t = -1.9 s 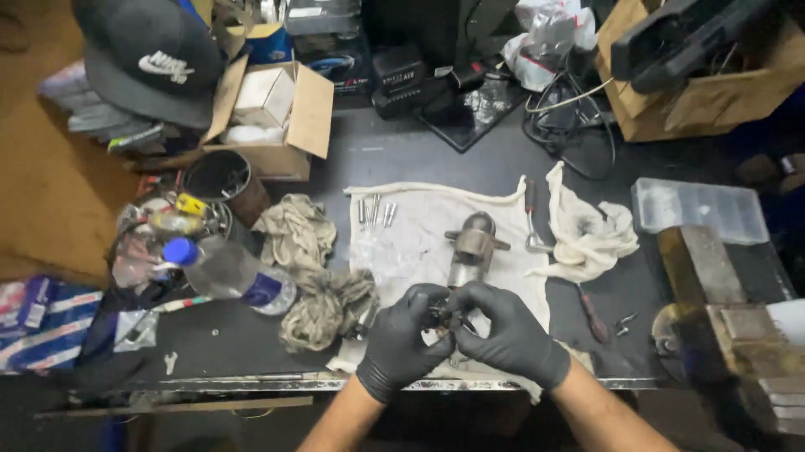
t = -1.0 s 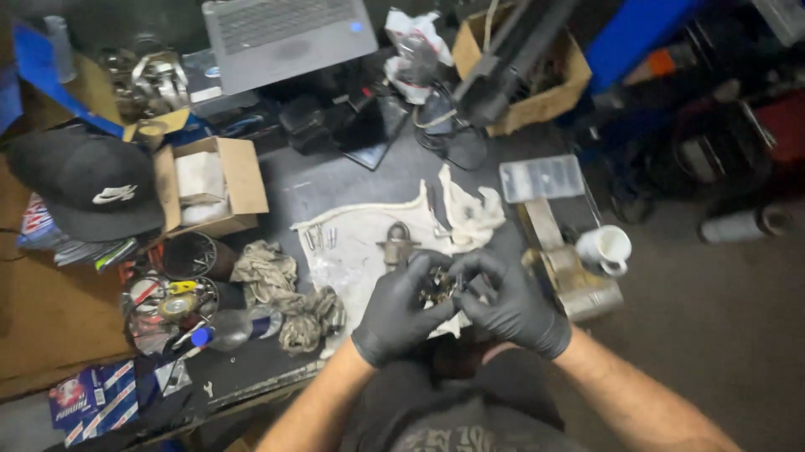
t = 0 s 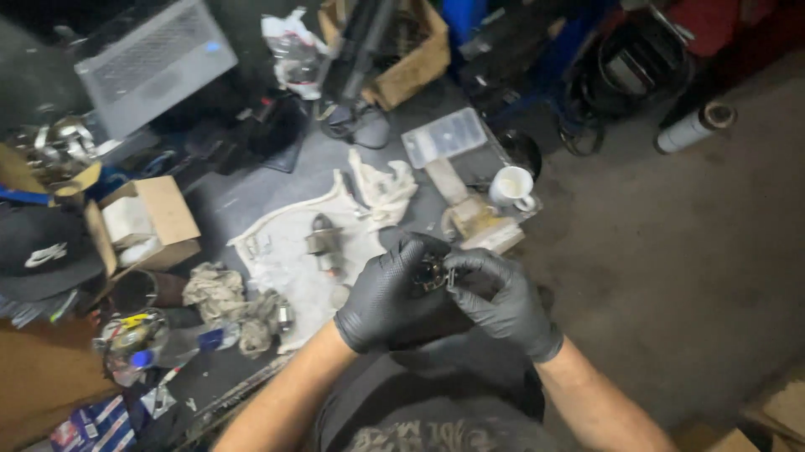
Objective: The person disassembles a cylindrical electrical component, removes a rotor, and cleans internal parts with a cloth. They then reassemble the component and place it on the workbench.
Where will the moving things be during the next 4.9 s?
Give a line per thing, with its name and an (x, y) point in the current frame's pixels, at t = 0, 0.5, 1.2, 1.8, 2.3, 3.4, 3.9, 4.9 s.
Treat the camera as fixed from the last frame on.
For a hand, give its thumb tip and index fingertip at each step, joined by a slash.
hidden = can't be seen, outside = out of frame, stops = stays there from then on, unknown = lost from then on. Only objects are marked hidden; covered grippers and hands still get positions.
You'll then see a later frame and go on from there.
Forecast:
round starter brush holder: (434, 272) (540, 259) outside outside outside outside outside outside
left hand: (454, 292)/(450, 251) (561, 275)/(552, 224) outside outside outside outside outside outside
right hand: (440, 282)/(442, 261) (552, 273)/(558, 245) outside outside outside outside outside outside

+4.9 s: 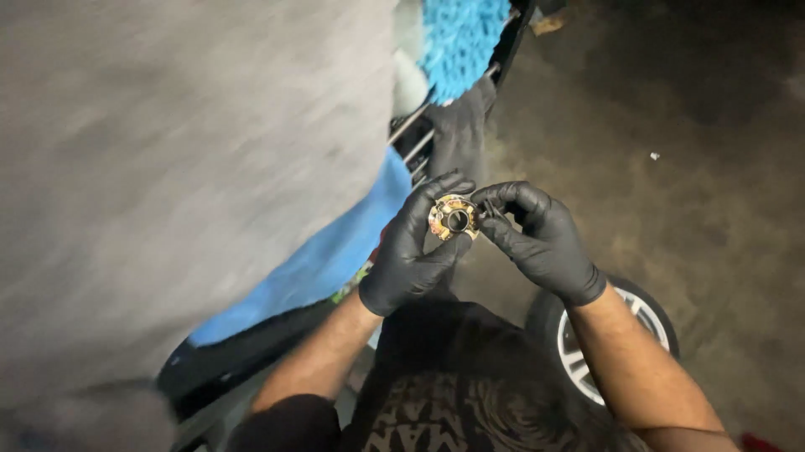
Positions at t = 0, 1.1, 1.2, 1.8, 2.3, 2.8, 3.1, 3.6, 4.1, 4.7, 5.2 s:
round starter brush holder: (454, 218) outside outside outside outside outside outside outside outside outside outside
left hand: (478, 231)/(465, 171) outside outside outside outside outside outside outside outside outside outside
right hand: (475, 219)/(478, 199) outside outside outside outside outside outside outside outside outside outside

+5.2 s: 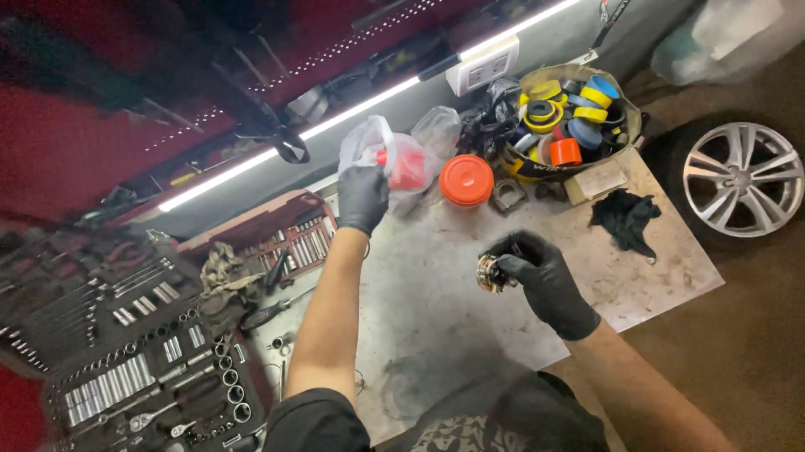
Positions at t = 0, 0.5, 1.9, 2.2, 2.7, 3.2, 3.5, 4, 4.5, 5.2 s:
round starter brush holder: (493, 271) (492, 348) outside outside outside outside outside outside outside outside
translucent white plastic bag: (387, 161) (407, 290) outside outside outside outside outside outside outside outside
small red box: (405, 168) (412, 295) outside outside outside outside outside outside outside outside
left hand: (384, 178)/(379, 181) (451, 324)/(446, 329) outside outside outside outside outside outside outside outside
right hand: (495, 257)/(495, 247) (475, 318)/(468, 296) outside outside outside outside outside outside outside outside

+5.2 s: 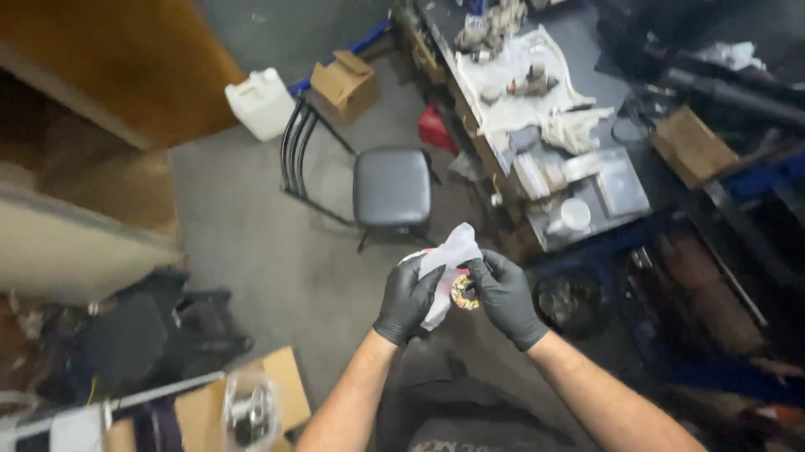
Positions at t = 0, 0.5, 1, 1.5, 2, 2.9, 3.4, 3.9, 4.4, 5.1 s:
round starter brush holder: (467, 291) (500, 120) (545, 65) (565, 16) (558, 41) (533, 42) (488, 57) (464, 73) (448, 87) (450, 85)
translucent white plastic bag: (447, 264) (491, 90) (547, 33) (565, 1) (565, 33) (549, 37) stops
small red box: (458, 275) (491, 129) (534, 77) (549, 44) (570, 54) stops
left hand: (442, 260)/(447, 258) (487, 70)/(484, 86) (549, 8)/(543, 15) outside (547, 44)/(558, 42) (519, 54)/(533, 43) (482, 67)/(495, 58) (461, 76)/(468, 74) (444, 86)/(452, 84) (446, 79)/(455, 79)
right hand: (466, 251)/(464, 255) (515, 80)/(511, 88) (554, 40)/(559, 44) outside/(575, 6) (575, 26)/(572, 35) (550, 33)/(552, 30) (503, 45)/(506, 43) (468, 77)/(476, 75) (451, 93)/(461, 91) (454, 98)/(464, 100)

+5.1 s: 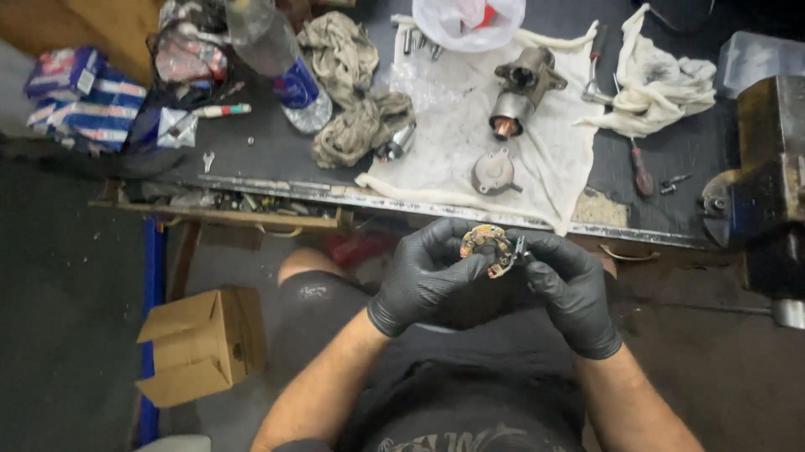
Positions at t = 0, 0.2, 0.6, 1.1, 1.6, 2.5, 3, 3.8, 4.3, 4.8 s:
round starter brush holder: (488, 250) (478, 230) (485, 171) (483, 152) (468, 147) (503, 121) (485, 131) (463, 134) (452, 132) (452, 132)
translucent white plastic bag: (468, 21) (468, 21) (468, 21) (468, 21) (468, 21) (468, 21) (468, 21) (468, 21) outside outside
small red box: (483, 15) (483, 15) (483, 15) (483, 15) (483, 15) (483, 15) (483, 15) (483, 15) (476, 3) outside
left hand: (495, 259)/(489, 233) (485, 231)/(478, 204) (481, 142)/(483, 123) (479, 117)/(477, 103) (466, 126)/(459, 91) (496, 89)/(504, 48) (474, 105)/(485, 78) (456, 78)/(453, 72) (450, 19)/outside outside
right hand: (527, 258)/(529, 236) (549, 229)/(510, 203) (420, 299)/(411, 292) (518, 156)/(517, 148) (505, 109)/(498, 115) (520, 116)/(513, 121) (500, 115)/(507, 88) (492, 23)/(480, 22) (484, 50)/outside (487, 32)/outside

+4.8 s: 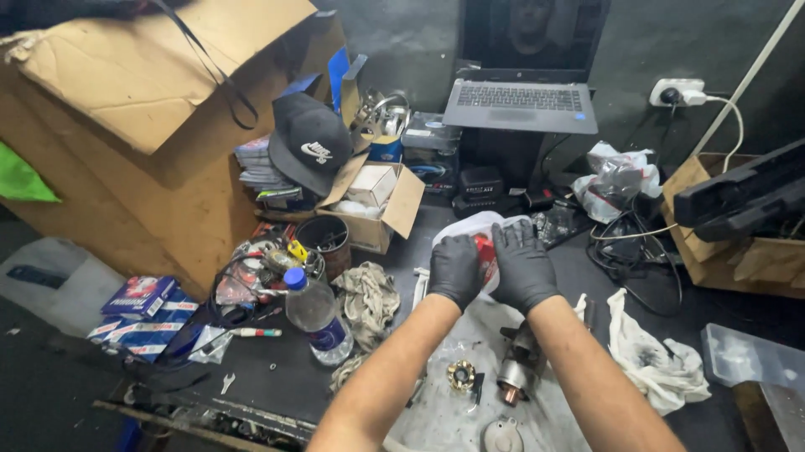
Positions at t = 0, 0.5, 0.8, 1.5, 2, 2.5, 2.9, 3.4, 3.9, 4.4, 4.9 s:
translucent white plastic bag: (481, 241) (466, 254) (476, 264) (465, 267) (468, 249) (460, 267) (475, 259) (471, 256) (465, 260) (472, 245) (455, 240)
small red box: (484, 255) (483, 268) (475, 271) (472, 284) (461, 265) (405, 205) (423, 209) (438, 213) (438, 213) (438, 213) hidden
small open white carton: hidden (468, 263) (439, 252) (399, 256) (398, 238) (398, 238) (398, 238) (398, 238) (398, 238) (398, 238) hidden
left hand: (481, 265)/(469, 251) (465, 285)/(462, 250) (447, 269)/(435, 230) (419, 246)/(383, 229) (441, 254)/(429, 236) (399, 223)/(385, 200) (434, 235)/(426, 215) (457, 260)/(449, 252) (447, 274)/(449, 256) (456, 239)/(455, 231) (451, 218)/(457, 207)
right hand: (492, 291)/(496, 227) (488, 291)/(489, 243) (483, 278)/(496, 250) (485, 278)/(476, 255) (475, 280)/(470, 254) (469, 278)/(469, 272) (478, 259)/(473, 255) (470, 266)/(465, 257) (466, 265)/(466, 257) (472, 274)/(475, 213) (465, 280)/(474, 260)

